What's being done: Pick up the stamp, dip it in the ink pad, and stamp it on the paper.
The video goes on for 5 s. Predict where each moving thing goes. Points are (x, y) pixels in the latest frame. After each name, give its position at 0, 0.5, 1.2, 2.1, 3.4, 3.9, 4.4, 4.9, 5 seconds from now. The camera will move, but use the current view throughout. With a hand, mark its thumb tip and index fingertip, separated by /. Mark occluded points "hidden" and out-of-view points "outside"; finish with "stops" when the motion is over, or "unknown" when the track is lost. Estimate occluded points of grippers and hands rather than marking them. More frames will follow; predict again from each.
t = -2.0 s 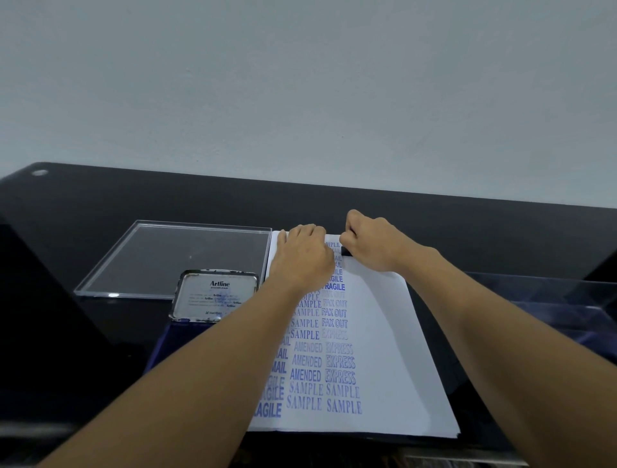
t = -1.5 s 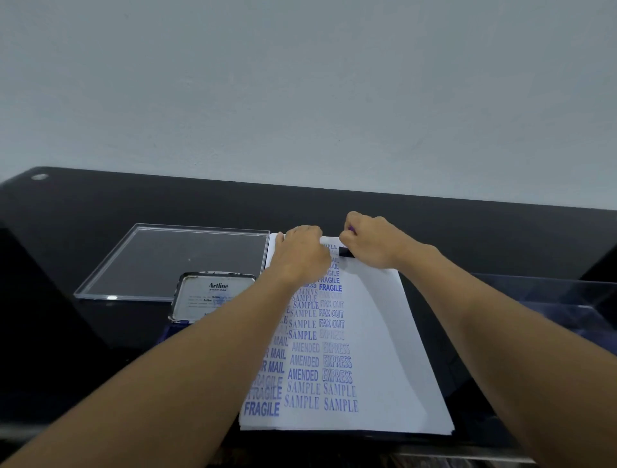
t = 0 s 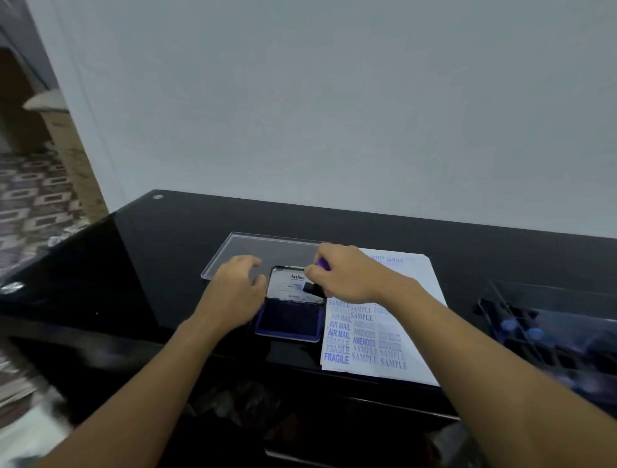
rubber stamp with purple handle: (317, 276) (306, 289) (299, 298) (298, 301) (302, 296) (298, 298) (312, 285) (407, 249) (420, 242)
left hand: (258, 274)/(258, 258) (248, 297)/(246, 279) (244, 301)/(247, 290) (244, 303)/(246, 292) (245, 303)/(247, 293) (246, 301)/(248, 290) (249, 291)/(248, 275) (325, 252)/(325, 238) (345, 243)/(343, 231)
right hand: (307, 266)/(321, 273) (293, 278)/(308, 290) (293, 289)/(305, 301) (291, 291)/(302, 301) (295, 288)/(305, 299) (293, 289)/(304, 301) (307, 273)/(314, 285) (403, 237)/(410, 243) (415, 231)/(420, 239)

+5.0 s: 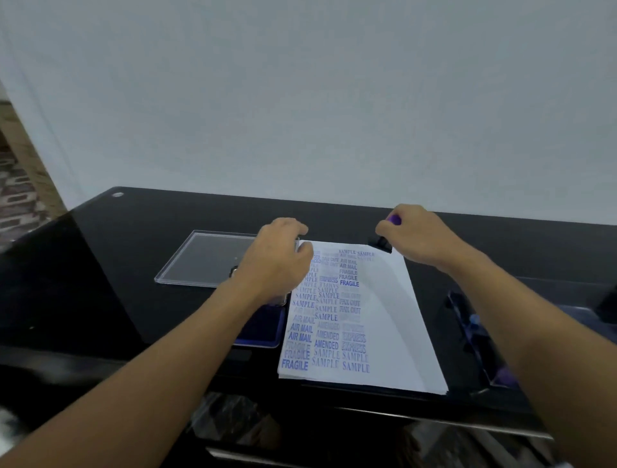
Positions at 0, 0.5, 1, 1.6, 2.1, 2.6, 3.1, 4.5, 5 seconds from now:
rubber stamp with purple handle: (386, 235) (380, 243) (368, 250) (365, 255) (365, 255) (364, 255) (364, 256) (364, 255) (379, 223)
left hand: (305, 240)/(306, 226) (342, 238)/(340, 247) (340, 254)/(344, 260) (342, 256)/(345, 259) (342, 255)/(345, 248) (343, 256)/(346, 255) (343, 255)/(347, 252) (341, 259)/(347, 260) (338, 236)/(344, 233)
right hand: (380, 224)/(387, 232) (374, 231)/(382, 239) (361, 242)/(370, 246) (360, 248)/(369, 250) (361, 248)/(368, 250) (360, 247)/(368, 249) (359, 249)/(369, 250) (360, 248)/(368, 250) (372, 213)/(379, 220)

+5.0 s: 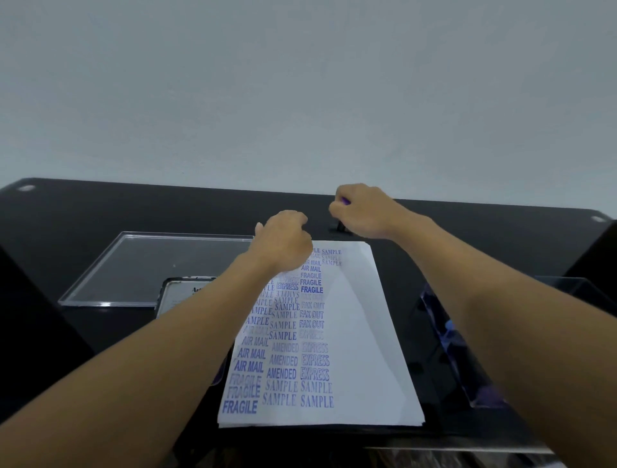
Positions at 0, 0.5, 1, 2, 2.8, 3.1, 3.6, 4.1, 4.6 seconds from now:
rubber stamp with purple handle: (343, 218) (350, 199) (329, 213) (196, 321) (193, 335) (189, 334) stops
left hand: (296, 234)/(304, 230) (297, 217)/(300, 200) (273, 216)/(275, 194) (124, 331)/(130, 297) (118, 335)/(132, 306) stops
right hand: (335, 206)/(343, 214) (341, 185)/(349, 195) (321, 201)/(326, 205) (187, 330)/(194, 331) (186, 334)/(195, 334) (183, 334)/(193, 333) (179, 334)/(187, 334) (185, 335)/(193, 337) (185, 334)/(191, 335)

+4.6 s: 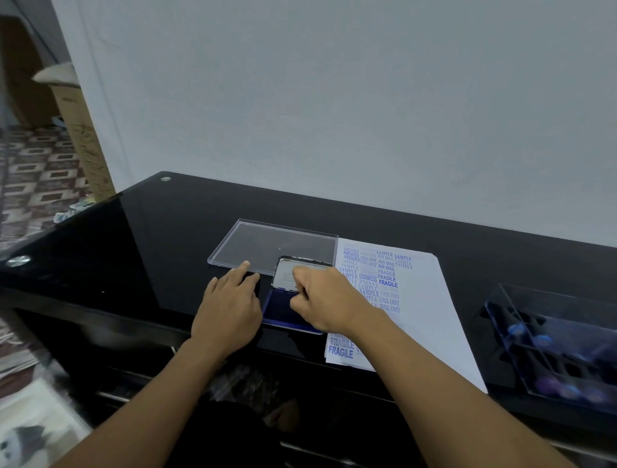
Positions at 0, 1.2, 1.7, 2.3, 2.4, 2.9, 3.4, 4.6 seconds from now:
rubber stamp with purple handle: (305, 293) (305, 294) (303, 294) (301, 292) (302, 292) (301, 291) (333, 268) (414, 254)
left hand: (250, 290)/(256, 273) (250, 290)/(256, 273) (247, 290)/(255, 273) (260, 276)/(264, 257) (263, 275)/(266, 255) (269, 270)/(271, 251) (283, 255)/(287, 237) (377, 250)/(375, 250)
right hand: (301, 294)/(309, 295) (301, 294)/(309, 295) (301, 294)/(309, 295) (298, 293)/(306, 294) (298, 294)/(306, 294) (295, 292)/(305, 292) (329, 257)/(335, 262) (408, 245)/(417, 248)

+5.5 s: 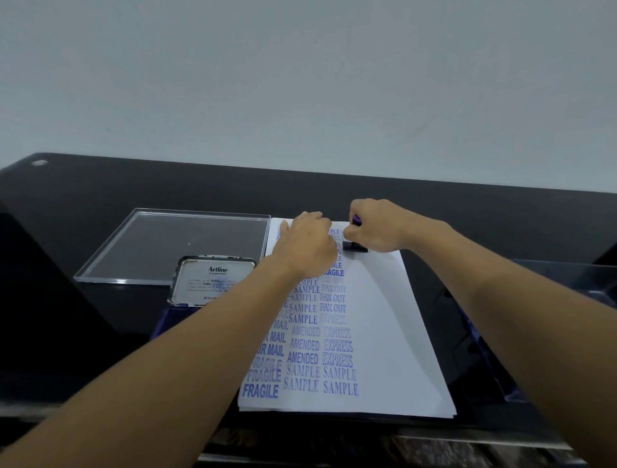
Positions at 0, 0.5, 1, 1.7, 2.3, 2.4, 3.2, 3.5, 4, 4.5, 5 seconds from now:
left hand: (323, 238)/(324, 235) (321, 242)/(323, 246) (321, 242)/(327, 236) (323, 242)/(328, 231) (322, 243)/(329, 235) (322, 243)/(329, 235) (323, 242)/(328, 233) (324, 241)/(329, 228) (323, 242)/(328, 232) (323, 244)/(327, 229) (314, 231)/(321, 216)

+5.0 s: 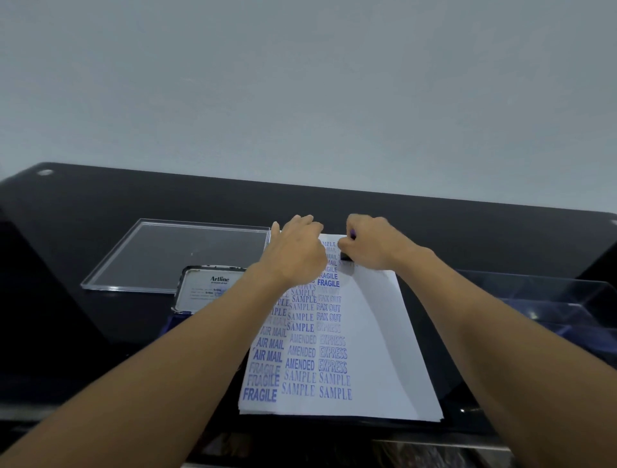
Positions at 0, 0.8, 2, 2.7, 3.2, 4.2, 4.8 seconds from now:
rubber stamp with purple handle: (348, 249) (402, 211) (388, 225) (218, 298) (167, 316) (157, 336) (161, 329)
left hand: (312, 243)/(318, 229) (292, 214)/(298, 195) (267, 221)/(271, 196) (145, 289)/(151, 260) (133, 320)/(141, 290) (133, 324)/(145, 301) (135, 324)/(147, 303)
right hand: (343, 239)/(352, 241) (398, 203)/(398, 210) (382, 218)/(386, 219) (195, 304)/(224, 300) (151, 322)/(167, 320) (150, 336)/(156, 333) (155, 330)/(160, 332)

